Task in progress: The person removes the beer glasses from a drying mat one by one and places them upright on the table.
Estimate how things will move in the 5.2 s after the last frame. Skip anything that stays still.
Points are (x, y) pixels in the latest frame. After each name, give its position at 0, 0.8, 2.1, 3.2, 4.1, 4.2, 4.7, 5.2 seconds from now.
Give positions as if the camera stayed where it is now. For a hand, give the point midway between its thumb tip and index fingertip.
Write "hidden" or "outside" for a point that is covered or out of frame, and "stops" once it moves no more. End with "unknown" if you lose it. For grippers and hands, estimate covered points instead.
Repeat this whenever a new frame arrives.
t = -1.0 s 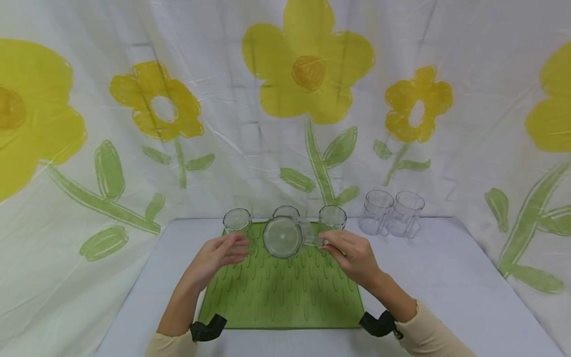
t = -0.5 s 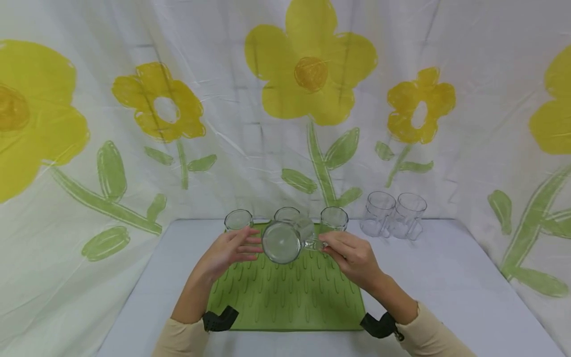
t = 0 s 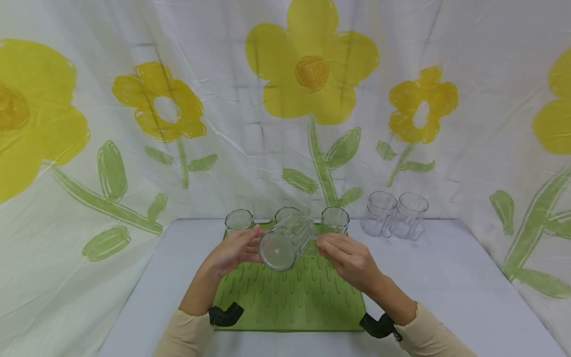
left hand: (262, 230) (272, 235) (276, 237) (276, 239) (274, 242) (274, 242) (273, 243) (275, 249)
right hand: (315, 249) (311, 254) (310, 257) (306, 263) (308, 257) (309, 253) (314, 243) (318, 239)

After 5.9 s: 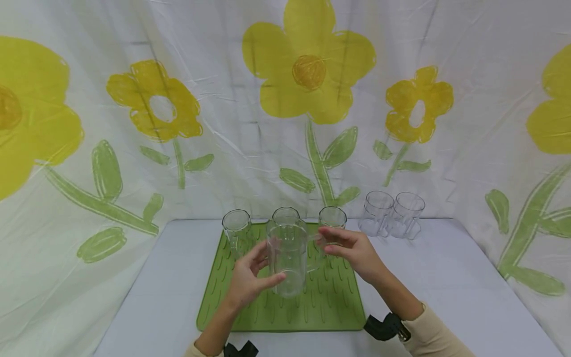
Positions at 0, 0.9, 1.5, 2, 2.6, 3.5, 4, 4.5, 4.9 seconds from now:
clear glass beer mug: (288, 259) (291, 262) (291, 260) (299, 249) (313, 232) (345, 204) (363, 193) (384, 184) (402, 181)
left hand: (276, 256) (279, 259) (279, 259) (283, 260) (277, 261) (250, 266) (239, 273) (227, 281) (222, 289)
right hand: (318, 240) (317, 246) (319, 246) (326, 238) (342, 227) (375, 209) (392, 202) (412, 195) (431, 191)

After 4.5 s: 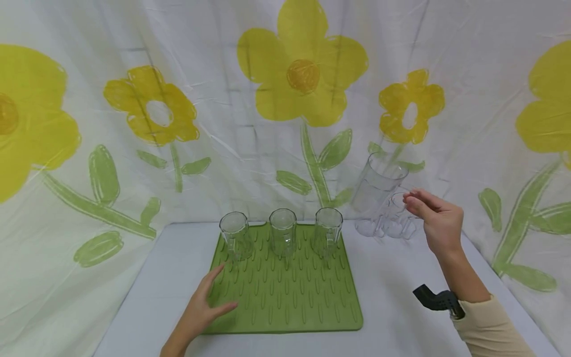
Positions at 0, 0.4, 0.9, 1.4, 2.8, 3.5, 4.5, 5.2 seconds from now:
clear glass beer mug: (378, 184) (395, 181) (424, 178) (444, 182) (442, 207) (433, 219) (428, 221) (428, 221)
left hand: (225, 283) (220, 291) (213, 300) (211, 305) stops
right hand: (405, 195) (424, 190) (454, 188) (471, 194) (457, 219) (445, 230) (439, 235) (437, 235)

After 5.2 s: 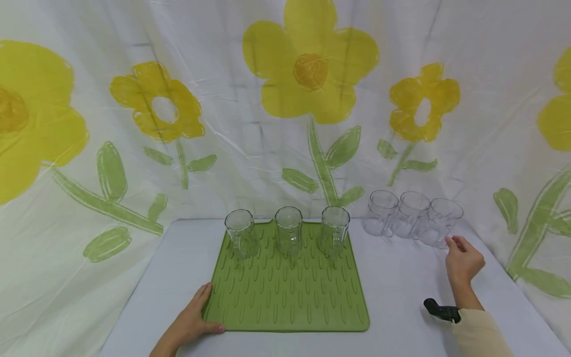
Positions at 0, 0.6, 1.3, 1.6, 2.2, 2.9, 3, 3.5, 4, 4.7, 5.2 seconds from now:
right hand: (449, 236) (453, 235) (429, 238) (406, 237) (363, 240) (333, 247) (331, 248) (326, 249) (336, 248) (350, 245) (351, 245)

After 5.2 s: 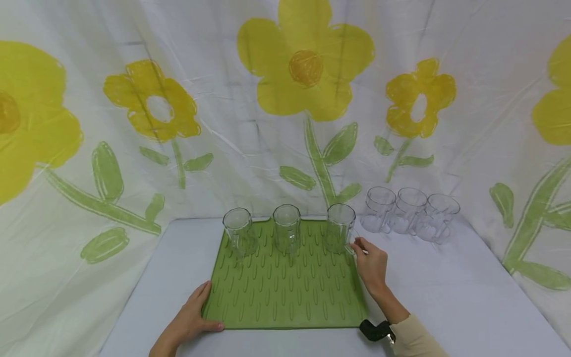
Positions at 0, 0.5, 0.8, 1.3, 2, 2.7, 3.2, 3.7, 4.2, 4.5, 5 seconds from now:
clear glass beer mug: (338, 229) (338, 229) (337, 229) (338, 227) (331, 225) (318, 232) (317, 234) (316, 234) (315, 233) stops
right hand: (349, 242) (351, 242) (352, 241) (355, 238) (351, 235) (340, 242) stops

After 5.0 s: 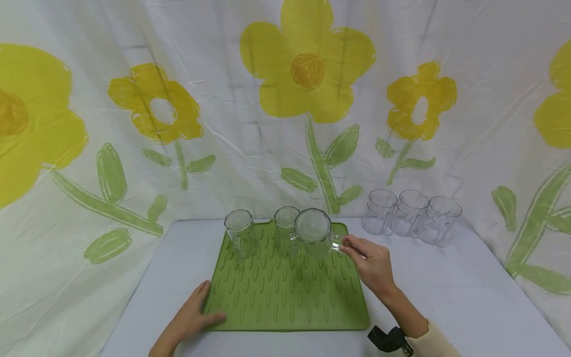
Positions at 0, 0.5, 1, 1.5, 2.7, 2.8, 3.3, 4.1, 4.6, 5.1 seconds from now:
clear glass beer mug: (313, 232) (311, 231) (308, 233) (302, 239) (292, 251) (292, 252) (289, 257) (288, 262) stops
left hand: (213, 298) (216, 284) (223, 274) (229, 259) (261, 244) (263, 244) (267, 244) (279, 250) (281, 254) (279, 254)
right hand: (337, 246) (337, 246) (336, 245) (331, 250) (319, 261) (318, 263) (315, 267) (312, 272) stops

